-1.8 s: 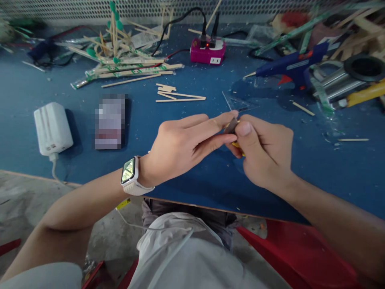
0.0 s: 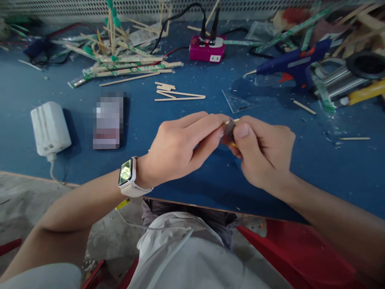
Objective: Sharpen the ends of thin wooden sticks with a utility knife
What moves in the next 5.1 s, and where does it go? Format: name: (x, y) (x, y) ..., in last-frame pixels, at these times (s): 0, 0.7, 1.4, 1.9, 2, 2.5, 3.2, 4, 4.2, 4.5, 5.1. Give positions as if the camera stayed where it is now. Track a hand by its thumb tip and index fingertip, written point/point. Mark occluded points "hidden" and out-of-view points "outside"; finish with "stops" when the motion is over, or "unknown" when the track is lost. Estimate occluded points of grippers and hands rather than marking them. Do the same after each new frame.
yellow and black utility knife: (232, 140) (238, 140) (243, 137) (240, 145) (240, 145) (239, 144) (237, 141) (232, 141) (233, 140) (234, 140) (236, 142)
left hand: (219, 129)/(230, 130) (235, 136)/(239, 120) (240, 139)/(236, 123) (236, 142)/(240, 125) (237, 142)/(240, 126) (237, 142)/(240, 128) (236, 138)/(233, 133) (220, 125)/(230, 126) (219, 127)/(228, 128) (228, 136)/(234, 133) (233, 138)/(234, 141)
right hand: (237, 124)/(233, 152) (239, 120)/(238, 153) (248, 113)/(243, 150) (237, 124)/(239, 156) (235, 124)/(241, 157) (235, 124)/(243, 157) (235, 122)/(236, 153) (232, 129)/(228, 149) (235, 125)/(230, 149) (237, 120)/(237, 153) (235, 122)/(238, 155)

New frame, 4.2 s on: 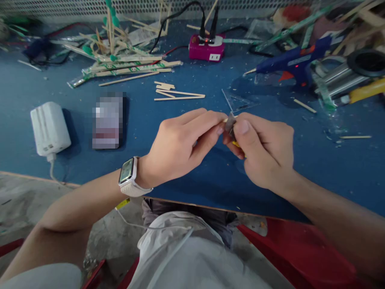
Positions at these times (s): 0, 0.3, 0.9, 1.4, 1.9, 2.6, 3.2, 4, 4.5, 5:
thin wooden stick: (225, 120) (224, 120) (225, 123) (226, 123) (224, 127) (222, 128) (223, 126) (238, 120) (225, 127) (224, 126)
left hand: (219, 126)/(227, 127) (227, 135)/(234, 132) (232, 137)/(234, 140) (230, 132)/(233, 137) (239, 140)/(239, 139) (238, 139)/(236, 134) (243, 140)/(239, 130) (237, 136)/(244, 130) (237, 136)/(242, 135) (237, 135)/(239, 133)
right hand: (235, 124)/(230, 148) (236, 119)/(237, 152) (235, 121)/(238, 154) (239, 119)/(237, 150) (233, 124)/(239, 155) stops

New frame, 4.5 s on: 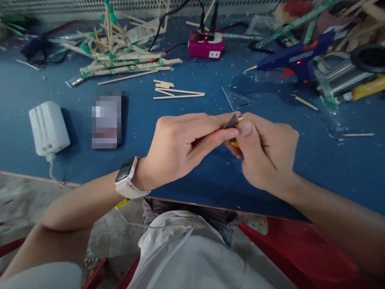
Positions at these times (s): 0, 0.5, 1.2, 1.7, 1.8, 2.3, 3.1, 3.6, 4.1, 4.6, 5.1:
yellow and black utility knife: (235, 143) (235, 143) (235, 141) (235, 141) (235, 141) (235, 141) (256, 107) (260, 113) (245, 118) (233, 123) (237, 143)
thin wooden stick: (224, 125) (224, 125) (226, 122) (226, 122) (226, 122) (225, 121) (234, 150) (221, 110) (221, 114) (220, 115) (215, 120)
left hand: (237, 135)/(242, 134) (237, 134)/(239, 131) (235, 132)/(243, 128) (239, 129)/(233, 130) (244, 134)/(234, 131) (249, 135)/(225, 137) (237, 151)/(260, 154) (220, 119)/(227, 118) (225, 122)/(225, 125) (225, 124)/(214, 133) (231, 129)/(210, 136)
right hand: (237, 123)/(235, 153) (236, 122)/(237, 153) (236, 121)/(236, 152) (239, 119)/(234, 151) (239, 119)/(234, 151) (240, 118)/(228, 147) (251, 102)/(236, 86) (244, 113)/(249, 101) (249, 121)/(220, 121) (227, 129)/(222, 126) (227, 126)/(223, 141)

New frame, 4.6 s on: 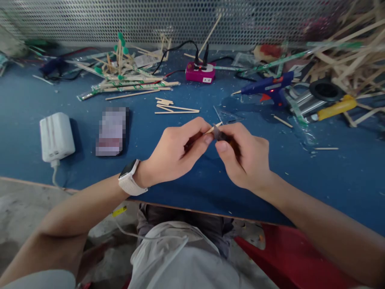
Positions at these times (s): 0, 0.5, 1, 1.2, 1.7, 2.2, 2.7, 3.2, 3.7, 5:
yellow and black utility knife: (220, 137) (224, 153) (223, 152) (222, 152) (220, 149) (224, 153) (221, 151) (222, 152) (222, 152) (224, 154)
left hand: (214, 138)/(206, 145) (219, 142)/(202, 147) (222, 143)/(198, 146) (223, 141)/(198, 147) (221, 139)/(199, 146) (227, 142)/(198, 149) (226, 144)/(199, 151) (225, 141)/(199, 151) (221, 139)/(197, 150) (221, 143)/(202, 149)
right hand: (216, 142)/(212, 139) (215, 139)/(213, 151) (214, 136)/(216, 152) (216, 136)/(216, 150) (215, 139)/(218, 154) (217, 138)/(220, 156) (215, 138)/(220, 156) (215, 137)/(224, 156) (216, 135)/(221, 155) (215, 137)/(219, 155)

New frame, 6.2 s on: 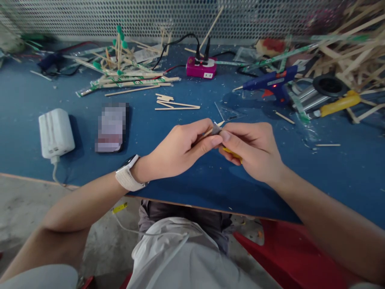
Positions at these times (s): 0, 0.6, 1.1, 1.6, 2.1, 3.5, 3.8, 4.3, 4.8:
yellow and black utility knife: (228, 150) (226, 151) (224, 150) (261, 123) (260, 103) (228, 139) (232, 135) (235, 150) (240, 123)
thin wooden stick: (210, 132) (210, 130) (209, 127) (169, 110) (159, 101) (167, 124) (210, 132) (198, 123) (207, 124)
left hand: (232, 139)/(200, 147) (235, 141)/(196, 148) (235, 135)/(202, 148) (170, 86)/(188, 109) (163, 91)/(171, 99) (199, 141)/(196, 142) (203, 130)/(211, 131) (199, 102)/(183, 108) (195, 129)/(195, 134)
right hand: (218, 135)/(228, 156) (221, 131)/(220, 152) (220, 129)/(216, 150) (263, 130)/(253, 74) (249, 104)/(228, 97) (210, 140)/(211, 139) (210, 136)/(214, 137) (211, 152)/(210, 152) (228, 120)/(223, 118)

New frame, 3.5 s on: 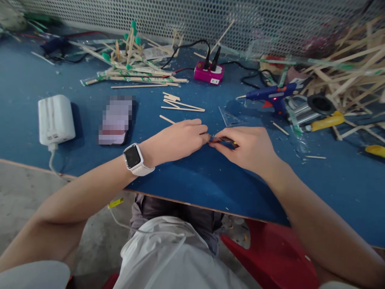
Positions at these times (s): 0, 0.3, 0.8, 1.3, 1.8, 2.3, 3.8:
yellow and black utility knife: (230, 142) (235, 139) (238, 153) (243, 129) (235, 126) (221, 136) (210, 136)
thin wooden stick: (173, 122) (215, 134) (207, 125) (211, 127) (206, 122) (203, 130) (201, 136)
left hand: (203, 142)/(199, 143) (209, 131)/(216, 133) (211, 104)/(194, 109) (200, 130)/(198, 135) (197, 128)/(196, 131) (194, 136)/(201, 129) (190, 146)/(199, 138)
right hand: (213, 142)/(214, 141) (214, 138)/(218, 139) (215, 152)/(214, 153) (232, 125)/(228, 123) (231, 127)/(227, 120) (221, 138)/(215, 128) (218, 142)/(210, 131)

